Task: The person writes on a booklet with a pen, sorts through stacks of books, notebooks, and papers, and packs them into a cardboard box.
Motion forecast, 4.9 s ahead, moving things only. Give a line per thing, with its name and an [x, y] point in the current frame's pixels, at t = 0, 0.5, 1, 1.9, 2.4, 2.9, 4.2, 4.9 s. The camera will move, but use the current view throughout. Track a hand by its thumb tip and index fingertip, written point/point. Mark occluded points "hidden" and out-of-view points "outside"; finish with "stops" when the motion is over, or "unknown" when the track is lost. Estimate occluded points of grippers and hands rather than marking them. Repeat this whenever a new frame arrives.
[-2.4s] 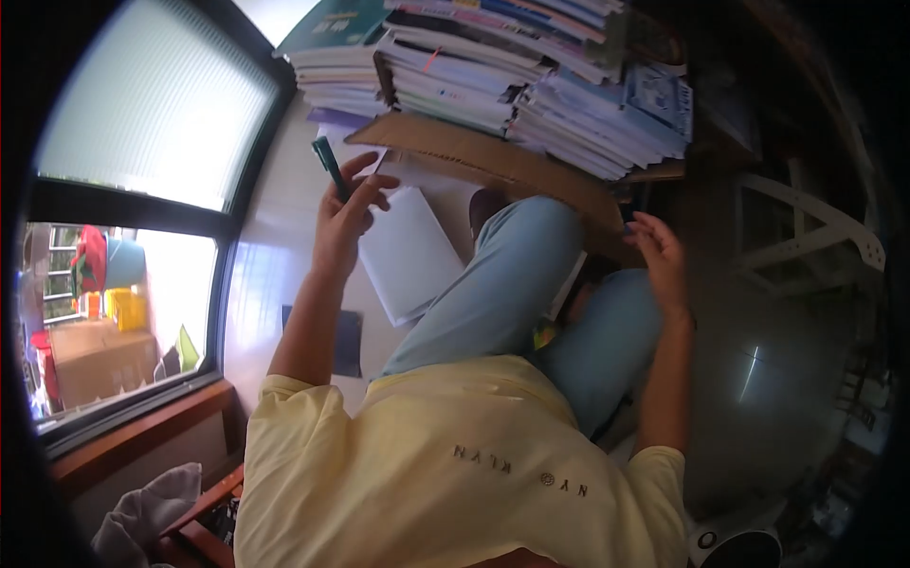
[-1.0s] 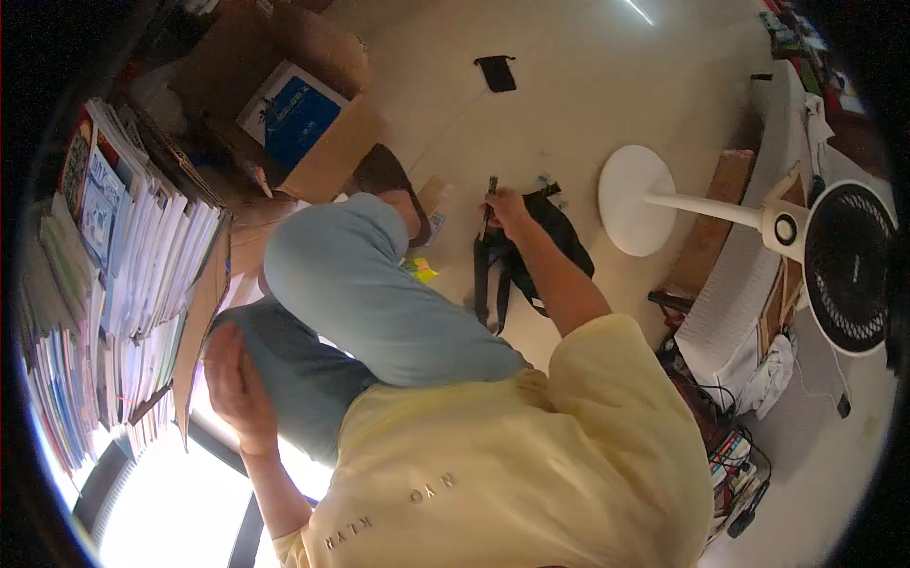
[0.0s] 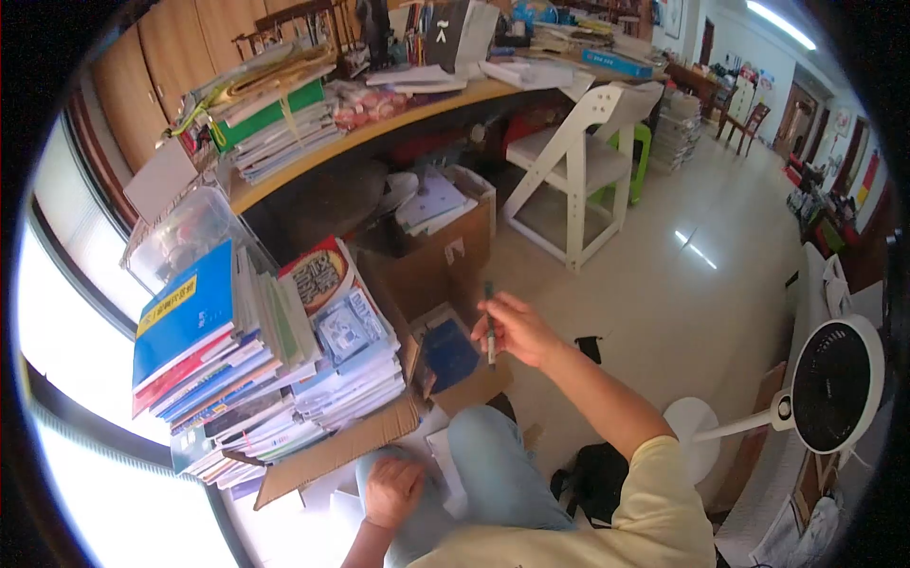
green pen: [491, 322] [503, 218] hidden hidden hidden hidden hidden hidden
bundle of blue and red workbooks: [185, 319] [185, 319] [185, 319] [185, 319] [185, 319] [185, 319] [177, 311] [223, 373]
left hand: [418, 474]/[419, 470] [415, 474]/[415, 466] [420, 474]/[423, 465] [339, 525]/[332, 516] [163, 459]/[161, 438] [123, 405]/[142, 399] [139, 346]/[135, 346] [127, 471]/[132, 428]
right hand: [495, 300]/[484, 302] [498, 194]/[495, 198] [402, 366]/[395, 359] [429, 430]/[425, 421] [356, 426]/[351, 421] [387, 438]/[381, 435] [178, 359]/[164, 346] [231, 373]/[231, 368]

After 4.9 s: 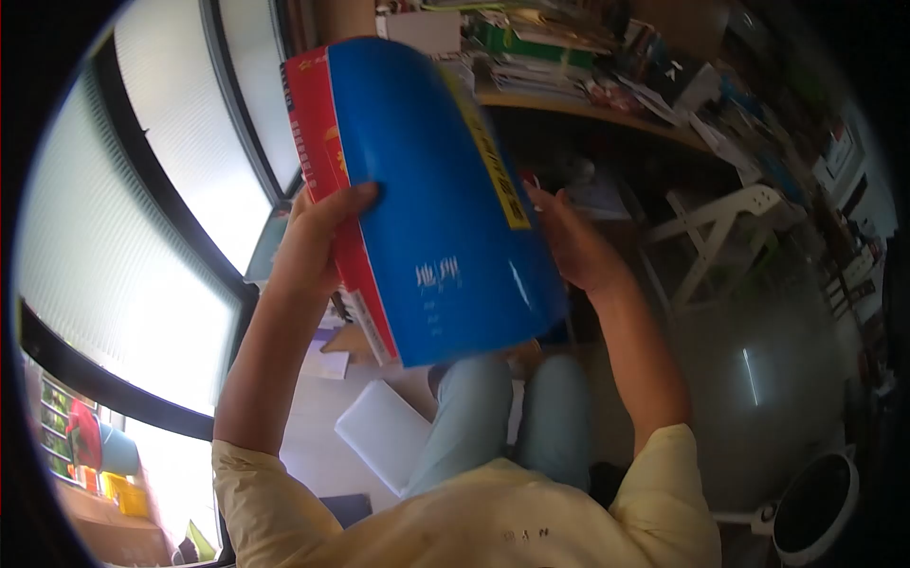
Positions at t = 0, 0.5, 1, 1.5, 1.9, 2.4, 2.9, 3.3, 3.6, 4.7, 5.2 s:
bundle of blue and red workbooks: [427, 206] [536, 379] [533, 419] [527, 375] [627, 354] [651, 318] [566, 302] [557, 297] [555, 301] [562, 313] [562, 313]
left hand: [373, 185]/[377, 168] [478, 417]/[479, 387] [496, 436]/[491, 392] [496, 412]/[487, 387] [621, 338]/[606, 335] [625, 319]/[611, 326] [539, 307]/[528, 312] [539, 300]/[535, 299] [538, 304]/[531, 304] [569, 294]/[564, 265] [309, 230]/[304, 220]
right hand: [554, 192]/[512, 195] [591, 417]/[602, 383] [567, 452]/[615, 391] [586, 415]/[612, 374] [674, 400]/[668, 378] [680, 340]/[680, 329] [596, 305]/[598, 301] [580, 305]/[582, 300] [577, 315]/[580, 310] [599, 325]/[590, 316] [491, 224]/[487, 212]

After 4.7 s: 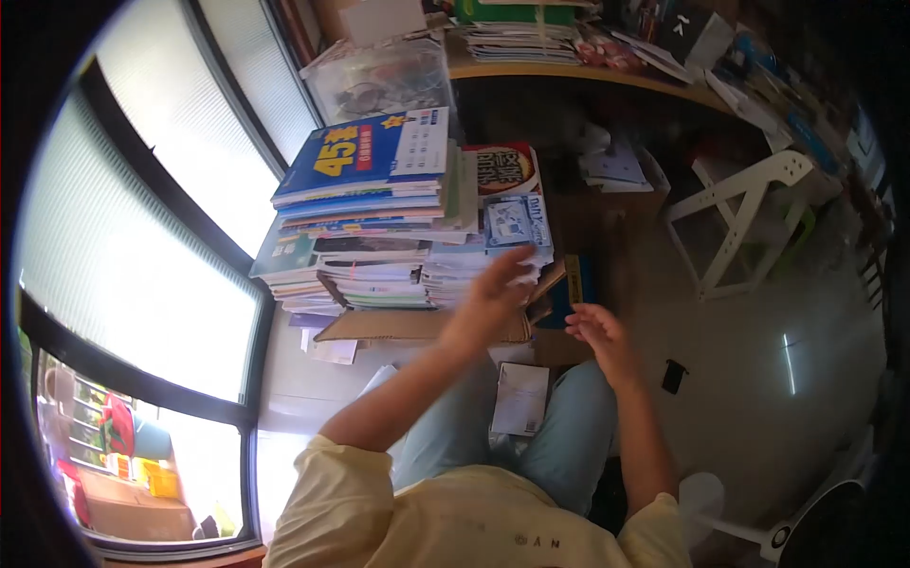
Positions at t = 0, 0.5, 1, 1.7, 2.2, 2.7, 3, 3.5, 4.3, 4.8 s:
stack of books with blue '45' cover: [367, 159] [367, 159] [368, 160] [371, 162] [372, 162] [359, 169] [357, 184] [366, 189] [370, 206] [467, 379]
left hand: [531, 286]/[530, 250] [275, 232]/[276, 221] [265, 189]/[281, 206] [272, 224]/[282, 227] [328, 220]/[342, 224] [302, 216]/[319, 219] [278, 216]/[304, 208] [273, 214]/[301, 214] [299, 228]/[322, 223] [364, 431]/[375, 378]
right hand: [585, 319]/[577, 307] [441, 210]/[443, 196] [429, 176]/[436, 174] [434, 165]/[431, 173] [427, 171]/[427, 180] [386, 203]/[387, 208] [325, 275]/[327, 261] [392, 125]/[403, 138] [356, 154]/[368, 152] [481, 417]/[512, 349]

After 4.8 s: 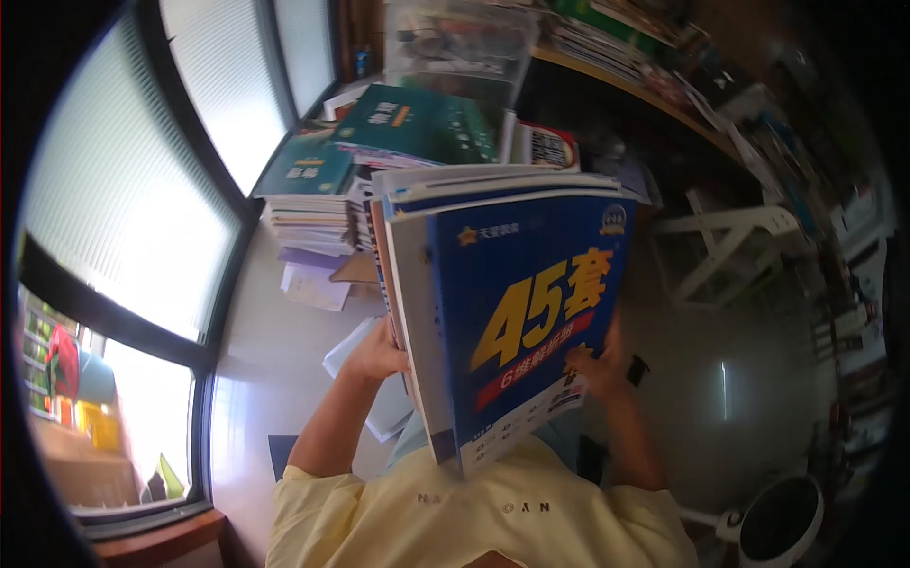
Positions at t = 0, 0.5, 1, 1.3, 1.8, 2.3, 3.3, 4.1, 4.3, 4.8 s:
stack of books with blue '45' cover: [512, 327] [595, 354] [577, 353] [584, 419] [555, 476] [565, 477] [563, 425] [547, 418] [566, 376] [555, 413]
left hand: [430, 365]/[439, 310] [526, 359]/[548, 333] [511, 374]/[533, 350] [526, 390]/[545, 367] [475, 406]/[477, 373] [469, 383]/[505, 396] [544, 401]/[555, 389] [482, 434]/[483, 413] [492, 432]/[505, 411] [483, 431]/[493, 409]
right hand: [569, 350]/[593, 294] [612, 391]/[631, 365] [600, 421]/[630, 378] [702, 370]/[658, 331] [669, 388]/[627, 372] [667, 419]/[616, 419] [655, 428]/[627, 410] [599, 451]/[592, 430] [596, 450]/[597, 419] [609, 432]/[610, 394]

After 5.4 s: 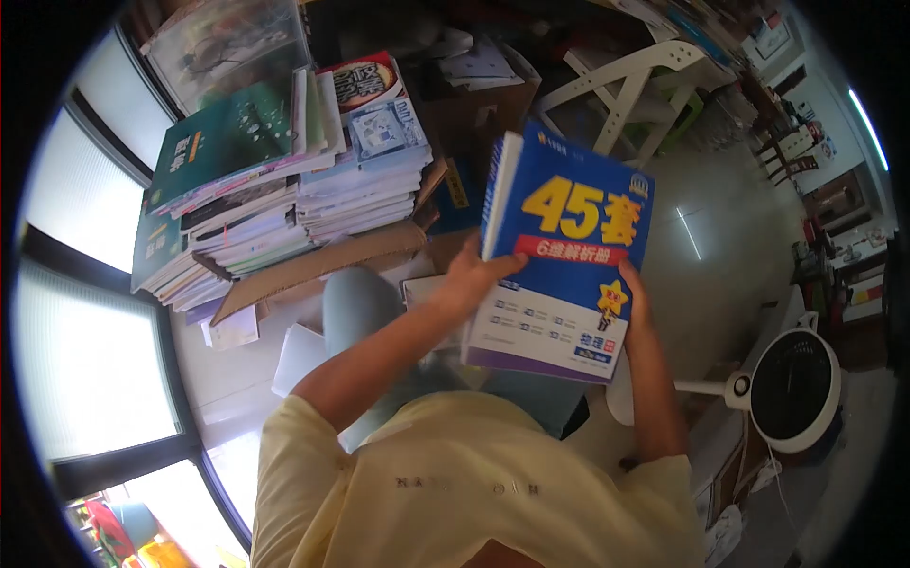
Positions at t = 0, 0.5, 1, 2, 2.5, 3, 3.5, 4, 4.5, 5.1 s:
stack of books with blue '45' cover: [559, 258] [530, 183] [475, 172] [448, 192] [458, 189] [458, 189] [458, 189] [458, 189] [458, 189] hidden
left hand: [522, 259]/[501, 245] [497, 190]/[499, 204] [443, 179]/[431, 181] [425, 212]/[415, 198] [470, 230]/[462, 205] [447, 254]/[443, 240] [443, 232]/[419, 225] [463, 353]/[478, 341] [293, 317]/[299, 303] [337, 421]/[329, 419]
right hand: [625, 262]/[604, 255] [564, 168]/[554, 173] [494, 152]/[485, 158] [470, 197]/[473, 189] [521, 119]/[525, 114] [487, 179]/[477, 184] [519, 169]/[512, 180] [529, 227]/[526, 220] [424, 354]/[418, 345] [418, 367]/[418, 360]

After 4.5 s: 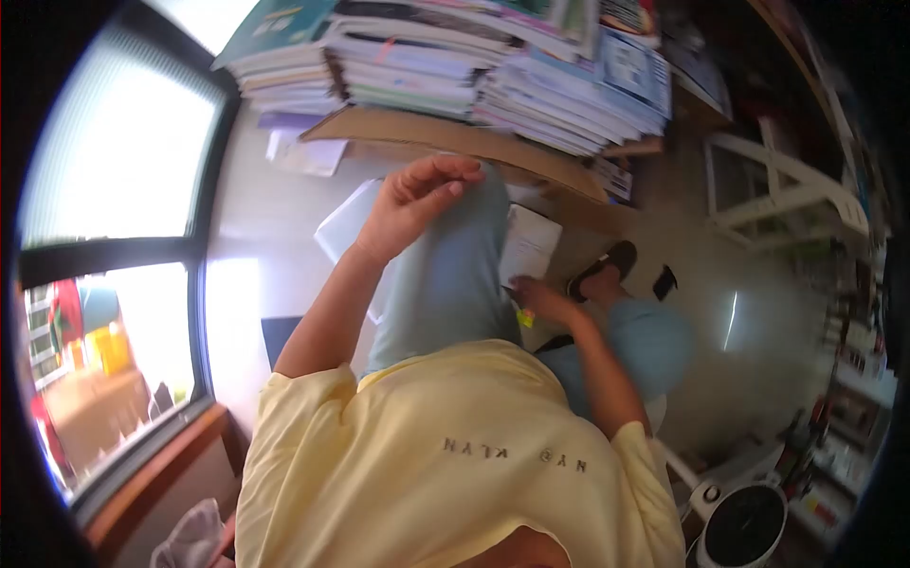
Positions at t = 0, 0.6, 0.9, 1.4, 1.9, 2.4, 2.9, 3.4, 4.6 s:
translucent white folder with papers: [353, 234] [353, 234] [351, 233] [332, 206] [335, 208] [332, 198] [355, 192] [379, 183] [323, 175]
left hand: [451, 181]/[465, 169] [367, 308]/[358, 302] [361, 282]/[348, 291] [358, 257]/[353, 266] [361, 258]/[356, 272] [363, 258]/[357, 260] [366, 246]/[352, 247] [371, 239]/[367, 238] [335, 261]/[335, 260]
right hand: [516, 293]/[512, 280] [502, 302]/[503, 294] [511, 303]/[510, 293] [529, 337]/[533, 310] [523, 325]/[528, 310] [527, 326]/[529, 315] [534, 335]/[532, 322] [526, 328]/[529, 323] [541, 228]/[536, 210]

